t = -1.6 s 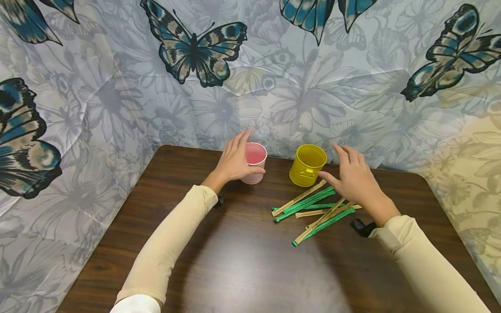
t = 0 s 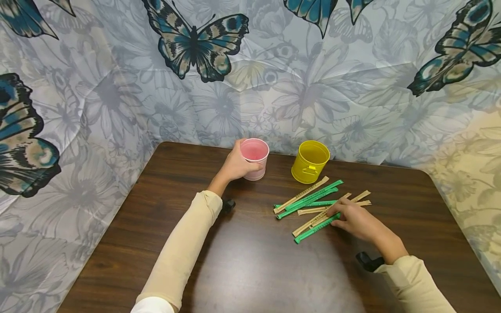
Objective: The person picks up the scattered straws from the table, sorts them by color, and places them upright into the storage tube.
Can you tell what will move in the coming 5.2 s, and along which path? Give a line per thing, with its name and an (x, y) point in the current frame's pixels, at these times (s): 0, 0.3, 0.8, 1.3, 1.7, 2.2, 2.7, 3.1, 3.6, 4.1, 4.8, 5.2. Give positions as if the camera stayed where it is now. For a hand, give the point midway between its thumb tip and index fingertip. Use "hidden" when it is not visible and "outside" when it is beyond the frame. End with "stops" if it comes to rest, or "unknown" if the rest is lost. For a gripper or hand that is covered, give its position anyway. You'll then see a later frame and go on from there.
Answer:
green wrapped straw: (324, 224) (324, 224) (325, 222) (326, 222) (326, 222) (326, 225) (327, 215) (320, 192) (312, 169) (295, 142) (266, 119) (248, 129)
right hand: (337, 222) (337, 222) (337, 222) (340, 221) (341, 218) (339, 226) (340, 218) (333, 199) (325, 174) (307, 148) (276, 129) (259, 137)

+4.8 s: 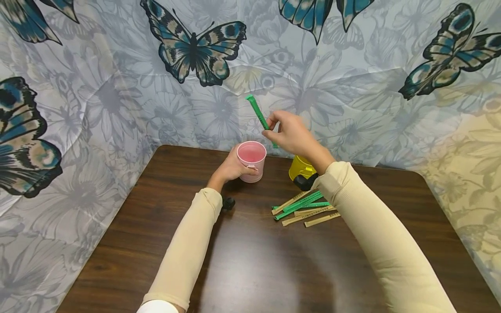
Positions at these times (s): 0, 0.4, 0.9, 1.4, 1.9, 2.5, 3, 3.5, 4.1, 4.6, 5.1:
green wrapped straw: (263, 122) (246, 132) (244, 146) (241, 154) stops
green wrapped straw: (307, 201) (307, 201) (307, 201) (307, 201) (307, 201) (307, 201) (307, 201) (309, 204) (312, 204) (315, 196) (303, 182)
left hand: (260, 159) (263, 159) (262, 158) (262, 158) (257, 152) stops
right hand: (273, 131) (256, 140) (255, 151) (259, 154) (288, 170) (312, 194) (315, 203) (317, 204) (319, 206) (319, 199) (309, 184)

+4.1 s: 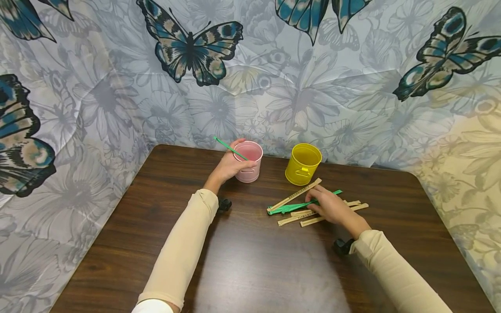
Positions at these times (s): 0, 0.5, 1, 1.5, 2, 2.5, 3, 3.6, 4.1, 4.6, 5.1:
green wrapped straw: (307, 203) (310, 195) (298, 181) (279, 156) (260, 135) (244, 134) (239, 149) (240, 147) (236, 152) stops
right hand: (315, 206) (315, 198) (304, 184) (285, 158) (267, 137) (250, 134) (243, 149) (246, 149) (254, 155) (269, 171) (291, 188)

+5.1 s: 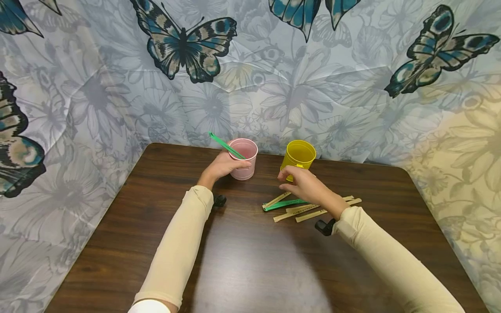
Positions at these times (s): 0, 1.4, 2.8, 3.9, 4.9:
green wrapped straw: (296, 202) (296, 202) (290, 175) (257, 129) (235, 140)
right hand: (286, 184) (301, 202) (295, 178) (263, 132) (240, 142)

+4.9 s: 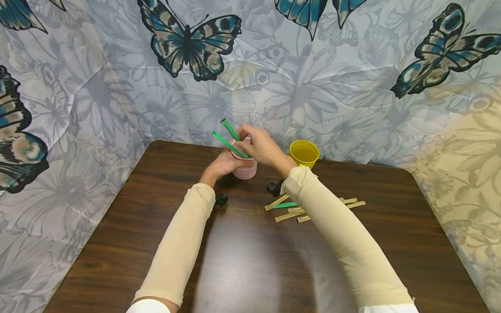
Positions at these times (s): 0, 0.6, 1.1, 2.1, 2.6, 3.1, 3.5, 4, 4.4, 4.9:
green wrapped straw: (238, 139) (235, 150) stops
green wrapped straw: (292, 204) (292, 204) (292, 204) (292, 204) (292, 204) (300, 205) (298, 208) (301, 204) (309, 203) (331, 192)
right hand: (243, 142) (248, 142) (266, 149) (299, 193) (304, 199) (303, 206) (304, 209) (306, 205) (311, 205) (328, 196)

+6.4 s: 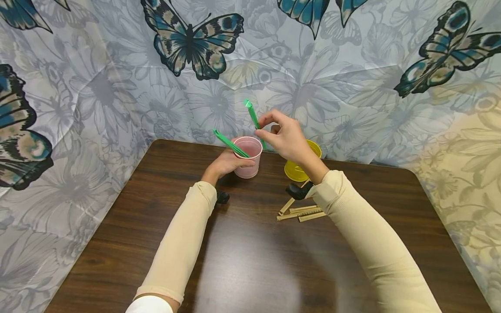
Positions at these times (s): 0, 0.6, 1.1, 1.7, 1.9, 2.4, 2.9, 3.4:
green wrapped straw: (258, 126) (241, 140) (241, 144) (237, 151) stops
left hand: (259, 151) (262, 154) (263, 155) (260, 152) (257, 149) (252, 153) (246, 165) (256, 179)
right hand: (264, 129) (249, 142) (248, 146) (264, 160) (273, 171) (297, 188) (312, 204) (325, 210)

